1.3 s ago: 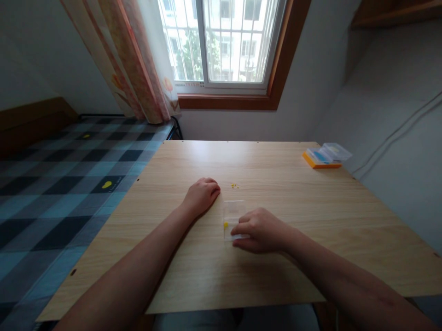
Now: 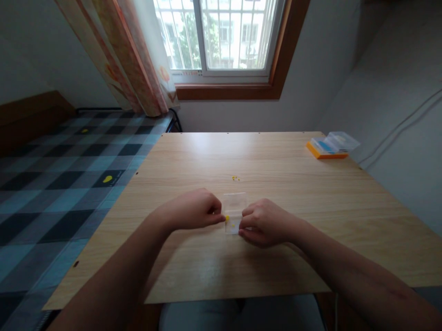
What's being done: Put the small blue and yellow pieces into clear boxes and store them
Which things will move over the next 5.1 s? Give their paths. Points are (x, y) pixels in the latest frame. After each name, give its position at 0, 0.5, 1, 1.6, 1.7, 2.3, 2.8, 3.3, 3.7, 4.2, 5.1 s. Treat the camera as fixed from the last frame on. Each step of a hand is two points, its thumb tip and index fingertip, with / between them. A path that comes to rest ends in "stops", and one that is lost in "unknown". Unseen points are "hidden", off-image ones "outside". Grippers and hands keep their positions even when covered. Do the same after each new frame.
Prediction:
left hand: (223, 221)/(214, 228) (230, 221)/(219, 229) (230, 222)/(220, 229) (230, 221)/(220, 229) (230, 221)/(220, 229) (231, 222)/(220, 229) (232, 223)/(221, 228) (231, 222)/(221, 228) (229, 225)/(221, 229) stops
right hand: (243, 233)/(250, 236) (241, 229)/(238, 231) (240, 228)/(236, 231) (238, 229)/(236, 231) (238, 229)/(235, 232) (238, 230)/(234, 232) (237, 231)/(232, 232) (241, 227)/(241, 232) (239, 226)/(242, 231) (239, 226)/(241, 230) (247, 173)/(244, 173)

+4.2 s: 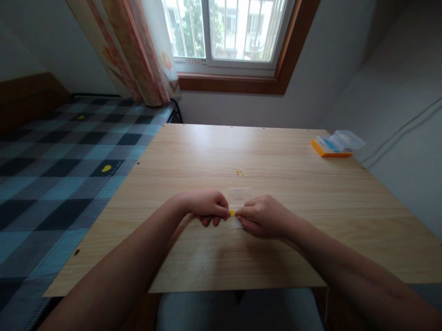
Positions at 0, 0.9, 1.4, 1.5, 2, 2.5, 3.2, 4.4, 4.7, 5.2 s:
tiny yellow piece: hidden hidden hidden hidden (237, 169) (238, 166) (245, 156) (238, 218) (235, 214) (236, 214)
right hand: (242, 220)/(243, 224) (250, 168)/(247, 168) (238, 167)/(237, 165) (238, 168)/(237, 166) (238, 167)/(237, 165) (239, 165)/(237, 165) (246, 156)/(245, 157) (248, 219)/(243, 225) (246, 218)/(238, 221) (246, 218)/(239, 221)

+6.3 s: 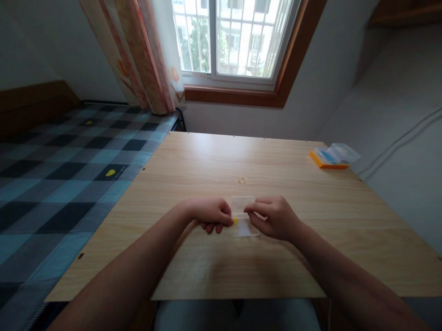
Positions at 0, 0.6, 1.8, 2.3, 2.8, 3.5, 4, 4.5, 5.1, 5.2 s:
tiny yellow piece: (244, 179) (244, 179) (252, 171) (242, 224) (244, 222) (238, 220) (239, 221) (239, 221) hidden hidden
right hand: (252, 212)/(247, 215) (255, 180)/(251, 179) (254, 172)/(251, 175) (248, 226)/(250, 233) (251, 224)/(247, 228) (247, 224)/(239, 226) (248, 225)/(240, 227) (248, 226)/(242, 229) (260, 196)/(254, 197) (262, 187)/(256, 186)

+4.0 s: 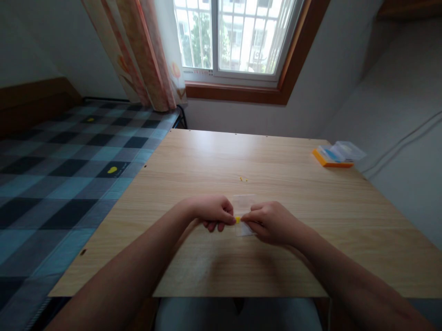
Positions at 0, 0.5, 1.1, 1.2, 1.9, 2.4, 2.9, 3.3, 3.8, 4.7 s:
tiny yellow piece: hidden hidden hidden (243, 180) (243, 182) (243, 183) (245, 188) (250, 184) (248, 188) (246, 223)
right hand: (250, 223)/(242, 225) (250, 224)/(244, 227) (262, 194)/(256, 195) (264, 185)/(258, 184) (244, 179)/(242, 180) (245, 181)/(245, 184) (247, 188)/(245, 187) (252, 183)/(250, 184) (250, 187)/(250, 189) (252, 224)/(249, 231)

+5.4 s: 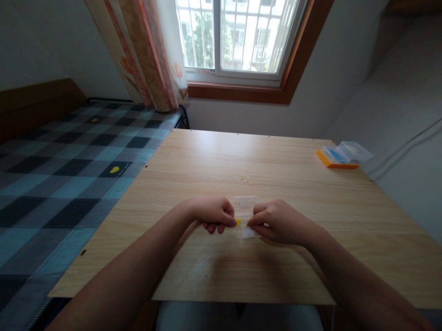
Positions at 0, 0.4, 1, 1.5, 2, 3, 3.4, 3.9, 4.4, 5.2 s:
tiny yellow piece: hidden hidden hidden (242, 179) (242, 179) (242, 178) (267, 173) (245, 227) (250, 223) (244, 224)
right hand: (256, 227)/(253, 233) (254, 227)/(250, 234) (253, 226)/(245, 231) (252, 227)/(250, 233) (257, 209)/(251, 211) (243, 177)/(241, 178) (266, 175)/(265, 176) (251, 227)/(253, 235) (257, 224)/(256, 230) (250, 224)/(251, 231)

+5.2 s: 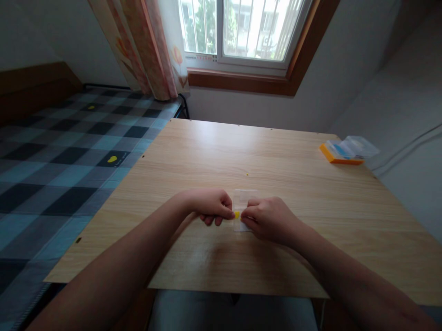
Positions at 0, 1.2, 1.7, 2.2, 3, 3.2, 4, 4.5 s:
left hand: (234, 221)/(226, 221) (233, 221)/(226, 222) (234, 223)/(226, 222) (230, 218)/(217, 223) (226, 230)/(229, 230) (227, 227)/(231, 224) (228, 228)/(231, 225) (229, 228)/(234, 222)

